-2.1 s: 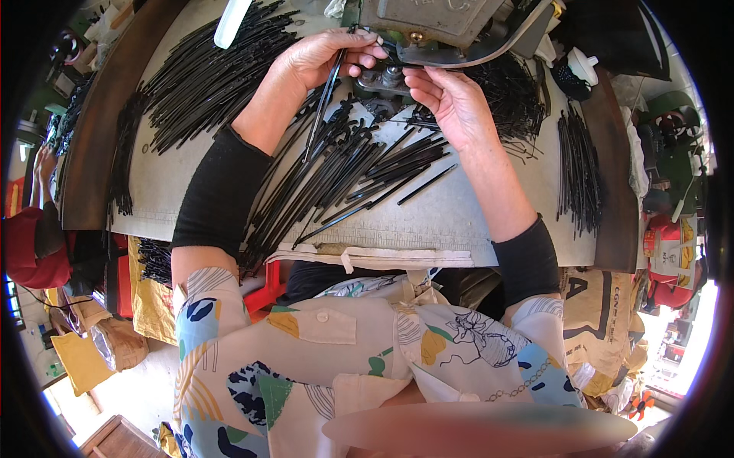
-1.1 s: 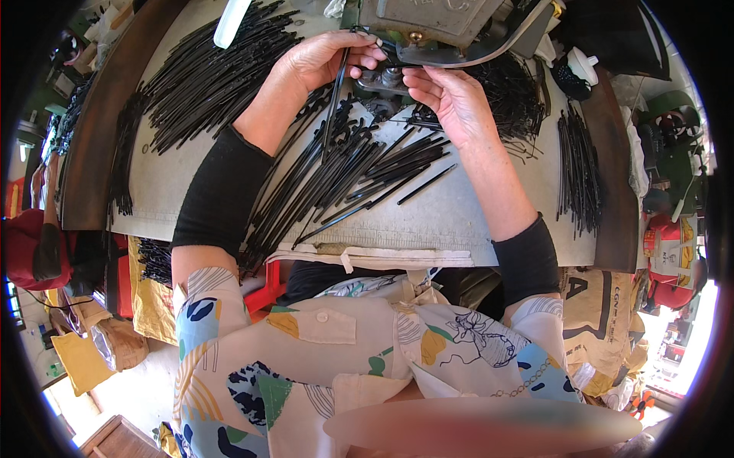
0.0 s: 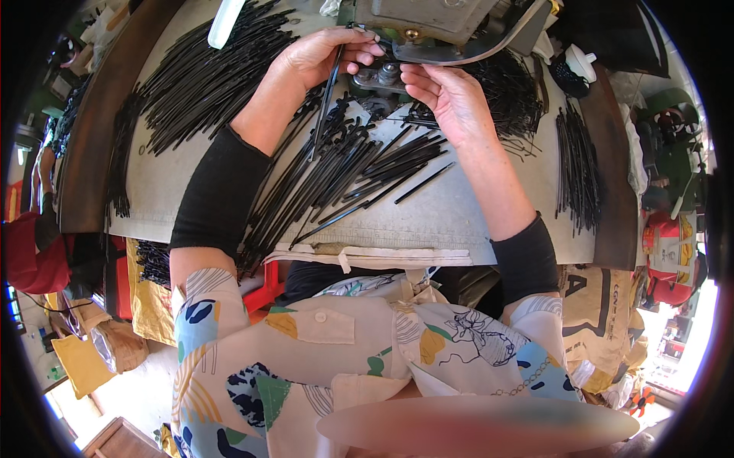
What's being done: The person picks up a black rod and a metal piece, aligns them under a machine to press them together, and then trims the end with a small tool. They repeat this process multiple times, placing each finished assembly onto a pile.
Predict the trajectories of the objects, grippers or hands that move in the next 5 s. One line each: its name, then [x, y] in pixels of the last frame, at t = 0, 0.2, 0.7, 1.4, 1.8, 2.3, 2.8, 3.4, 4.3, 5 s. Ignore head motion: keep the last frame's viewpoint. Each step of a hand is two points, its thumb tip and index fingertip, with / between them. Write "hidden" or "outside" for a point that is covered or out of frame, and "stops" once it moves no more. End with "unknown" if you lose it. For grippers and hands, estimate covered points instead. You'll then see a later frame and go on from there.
left hand: [367, 34]/[374, 43] [372, 36]/[379, 47] [366, 33]/[375, 42] [352, 41]/[361, 48] [357, 34]/[365, 42] [354, 36]/[362, 46] [354, 38]/[363, 47] [356, 39]/[363, 48] [358, 38]/[364, 48] [360, 34]/[367, 44]

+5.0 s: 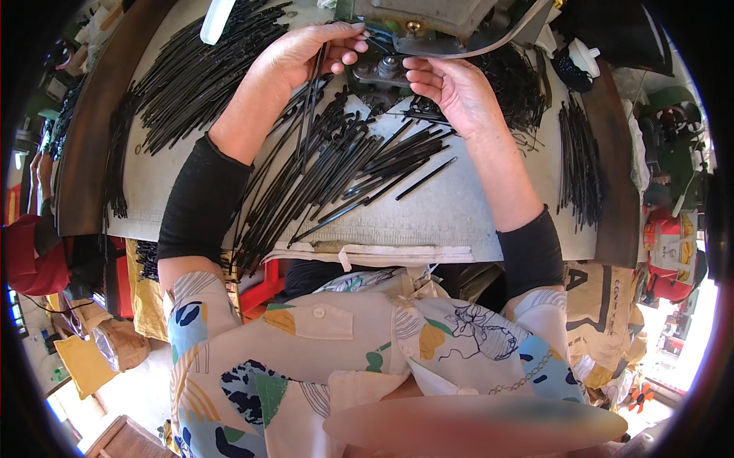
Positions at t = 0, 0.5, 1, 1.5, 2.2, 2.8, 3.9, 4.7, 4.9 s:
black folding rib assembly: [369, 38] [379, 51] [391, 72] [391, 85] [406, 96] [396, 85] [392, 55] [403, 76] [400, 113]
left hand: [357, 27]/[364, 36] [368, 43]/[375, 43] [367, 48]/[382, 48] [372, 79]/[372, 65] [407, 108]/[401, 117] [386, 85]/[392, 96] [374, 55]/[378, 69] [374, 70]/[373, 82] [394, 106]/[390, 119]
right hand: [435, 53]/[415, 51] [463, 63]/[444, 63] [439, 74]/[421, 70] [424, 93]/[408, 89] [433, 84]/[423, 86] [447, 73]/[434, 75] [446, 56]/[432, 53] [459, 62]/[456, 53] [407, 120]/[406, 100]

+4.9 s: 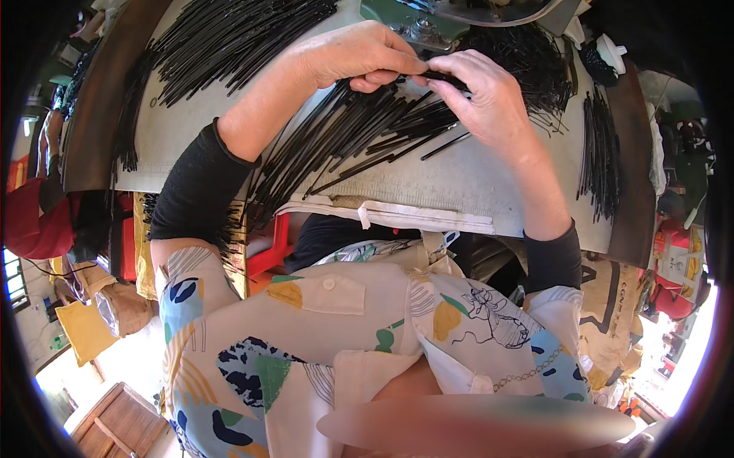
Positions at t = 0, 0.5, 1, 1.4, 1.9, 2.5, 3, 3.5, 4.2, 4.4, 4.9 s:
black folding rib assembly: [431, 76] [458, 103] [435, 113] [434, 113] [432, 105] [425, 106] [435, 108] [426, 108] [418, 104] [412, 106] [468, 90]
thin black rod with end fitting: hidden hidden [353, 93] [361, 91] [372, 87] [371, 93] [382, 104] [383, 104] [381, 92] [377, 100] [455, 100]
left hand: [427, 67]/[420, 82] [405, 72]/[392, 62] [406, 37]/[406, 34] [411, 32]/[414, 29] [425, 23]/[424, 18] [424, 25]/[411, 33] [427, 26]/[423, 37] [427, 25]/[420, 41] [421, 19]/[413, 40] [424, 25]/[419, 40] [414, 28]/[398, 35]
right hand: [438, 84]/[438, 64] [452, 91]/[439, 85] [433, 95]/[416, 84] [433, 91]/[415, 82] [432, 73]/[414, 65] [431, 64]/[416, 67] [437, 56]/[429, 58] [429, 51]/[420, 53] [426, 41]/[417, 52] [428, 39]/[417, 52] [453, 29]/[434, 27]

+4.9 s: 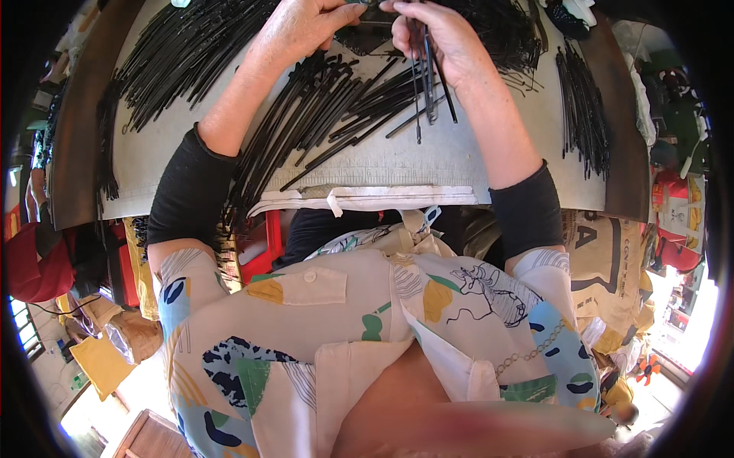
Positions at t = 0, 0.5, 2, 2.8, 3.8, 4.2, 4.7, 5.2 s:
black folding rib assembly: [427, 63] [436, 71] [466, 72] hidden hidden hidden hidden hidden
thin black rod with end fitting: [414, 74] [440, 78] hidden hidden hidden hidden hidden hidden
short black channel rod: hidden hidden [339, 60] [359, 46] [339, 44] [331, 29] [334, 24] [351, 23]
thin hooked metal wire: hidden hidden hidden [429, 60] [403, 40] [395, 24] [400, 25] [418, 15]
left hand: [361, 11]/[348, 21] [385, 82]/[368, 68] [368, 45]/[367, 40] [369, 39]/[374, 42] [364, 26]/[362, 46] [355, 9]/[356, 28] [359, 5]/[358, 25] [370, 6]/[372, 26]
right hand: [398, 4]/[381, 6] [405, 5]/[387, 7] [507, 61]/[506, 56] [449, 47]/[443, 39] [399, 39]/[387, 45] [395, 20]/[381, 25] [397, 23]/[386, 27] [437, 13]/[419, 7]

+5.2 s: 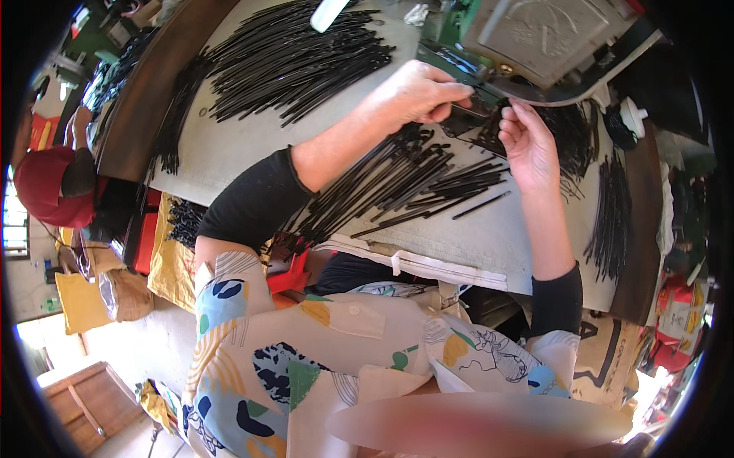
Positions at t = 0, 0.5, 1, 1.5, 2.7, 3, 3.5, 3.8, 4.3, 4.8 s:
short black channel rod: [450, 101] [472, 131] [491, 176] [493, 177] [490, 176] [490, 176] [480, 175] [471, 109] [484, 109] [477, 86]
thin hooked metal wire: [502, 106] [504, 112] [475, 125] [473, 125] [473, 124] [471, 125] [467, 126] [464, 120] [478, 114] [474, 88]
long black channel rod: hidden [332, 72] [404, 97] [419, 106] [428, 103] [427, 106] [418, 117] [437, 117] [455, 112] [457, 82]
left hand: [471, 92]/[465, 108] [368, 71]/[358, 67] [425, 93]/[416, 84] [448, 105]/[443, 89] [451, 105]/[451, 83] [453, 107]/[447, 92] [457, 104]/[447, 111] [459, 121]/[451, 123] [462, 118]/[443, 126] [447, 77]/[438, 90]
right hand: [519, 109]/[505, 99] [525, 104]/[512, 98] [474, 126]/[458, 123] [475, 130]/[459, 122] [473, 124]/[456, 118] [473, 125]/[456, 119] [467, 128]/[448, 125] [457, 153]/[443, 151] [503, 113]/[486, 112] [523, 101]/[509, 90]

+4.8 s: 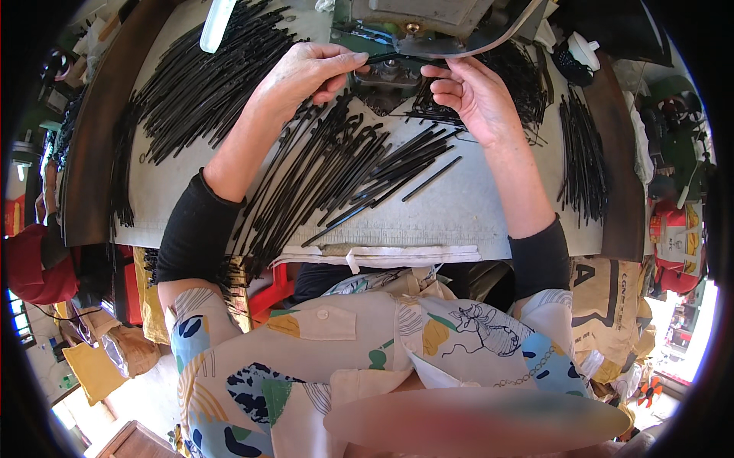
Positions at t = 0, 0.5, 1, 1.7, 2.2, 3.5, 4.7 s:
short black channel rod: [401, 57] [401, 61] [404, 91] [423, 118] [423, 127] [401, 150] [421, 140]
thin hooked metal wire: [398, 61] [395, 63] hidden hidden hidden hidden [409, 149]
long black channel rod: [378, 58] [378, 61] [388, 88] [419, 117] [420, 128] [400, 150] [405, 138]
thin black rod with end fitting: hidden hidden hidden [268, 149] [256, 142] [323, 124] [354, 129]
left hand: [365, 57]/[361, 72] [359, 59]/[354, 74] [378, 82]/[368, 96] [303, 105]/[300, 99] [287, 110]/[288, 98] [379, 72]/[383, 66] [390, 60]/[389, 78]
right hand: [456, 61]/[438, 53] [447, 62]/[431, 58] [406, 104]/[405, 86] [419, 110]/[405, 98] [418, 118]/[403, 110] [393, 123]/[383, 113] [406, 90]/[396, 93]

